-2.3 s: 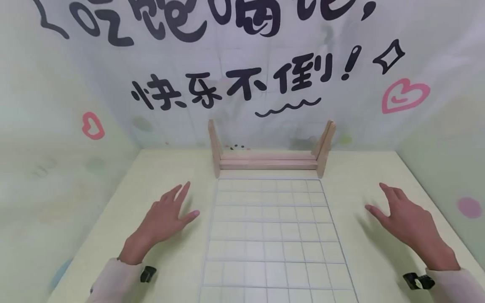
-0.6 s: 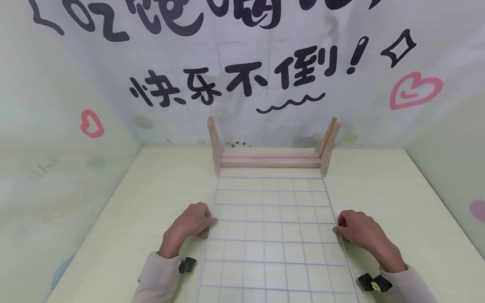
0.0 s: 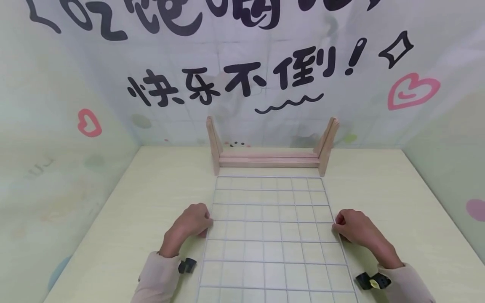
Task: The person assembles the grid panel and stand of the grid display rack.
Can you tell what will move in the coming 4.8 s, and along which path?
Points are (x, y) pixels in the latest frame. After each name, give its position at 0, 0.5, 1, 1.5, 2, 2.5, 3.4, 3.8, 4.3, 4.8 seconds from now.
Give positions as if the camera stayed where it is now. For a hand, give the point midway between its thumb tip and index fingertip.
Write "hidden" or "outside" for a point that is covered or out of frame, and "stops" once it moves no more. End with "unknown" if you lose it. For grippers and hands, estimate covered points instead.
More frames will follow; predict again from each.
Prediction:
white wire grid panel: (273, 238) (272, 237) (268, 233) (269, 223) (272, 211) (272, 206) (273, 194) (275, 178) (278, 153) (281, 139)
left hand: (201, 224) (206, 213) (202, 211) (202, 203) (201, 190) (201, 189) (195, 182) (196, 166) (197, 150) (200, 135)
right hand: (328, 226) (328, 229) (324, 225) (325, 210) (328, 196) (332, 189) (337, 186) (345, 170) (352, 150) (353, 145)

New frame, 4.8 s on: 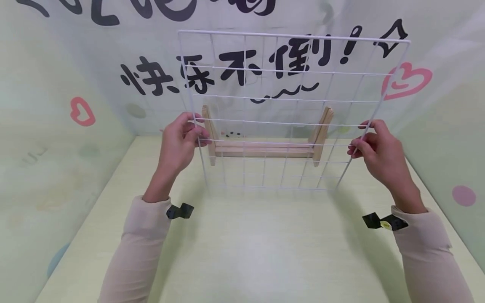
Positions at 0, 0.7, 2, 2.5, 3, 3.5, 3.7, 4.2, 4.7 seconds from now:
white wire grid panel: (277, 128) (279, 105) (275, 94) (273, 92) (277, 98) (277, 95) (278, 94) (282, 95) (282, 92)
left hand: (196, 125) (193, 104) (185, 95) (184, 97) (188, 101) (187, 102) (188, 101) (192, 98) (190, 95)
right hand: (347, 134) (353, 111) (348, 98) (359, 83) (289, 107) (271, 106) (271, 103) (265, 96) (262, 94)

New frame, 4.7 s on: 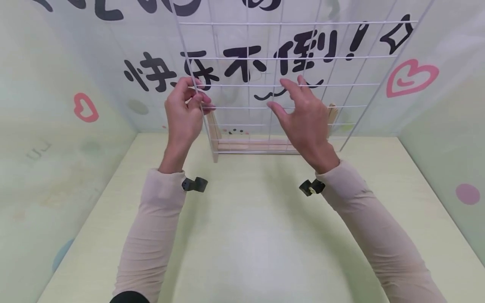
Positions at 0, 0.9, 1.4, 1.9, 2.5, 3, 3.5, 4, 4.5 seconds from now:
white wire grid panel: (288, 89) (287, 75) (288, 65) (285, 55) (285, 50) (280, 42) (276, 38) stops
left hand: (195, 91) (199, 78) (185, 106) (202, 132) (210, 127) (210, 137) stops
right hand: (268, 91) (278, 72) (280, 63) (276, 54) (277, 45) (271, 37) (267, 34) stops

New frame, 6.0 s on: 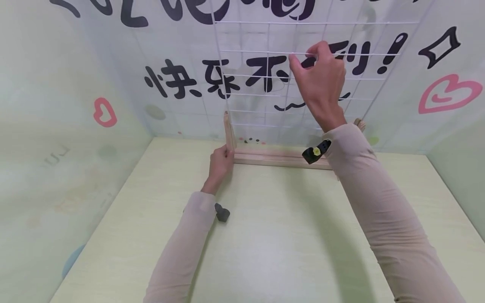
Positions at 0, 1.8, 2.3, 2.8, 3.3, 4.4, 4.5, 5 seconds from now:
white wire grid panel: (302, 58) (301, 71) (302, 72) (302, 73) (302, 78) (301, 86) (301, 86) (300, 91)
left hand: (225, 149) (220, 79) (219, 78) (220, 78) (222, 83) (223, 92) (223, 93) (224, 96)

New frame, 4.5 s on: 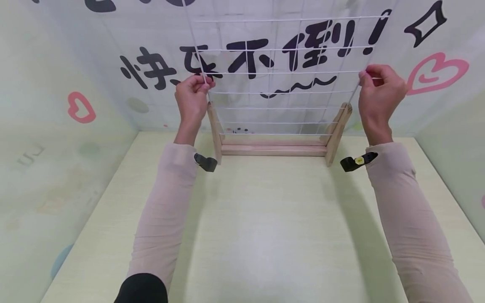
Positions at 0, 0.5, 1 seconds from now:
white wire grid panel: (285, 72) (284, 78) (283, 83)
right hand: (356, 66) (354, 73) (351, 78)

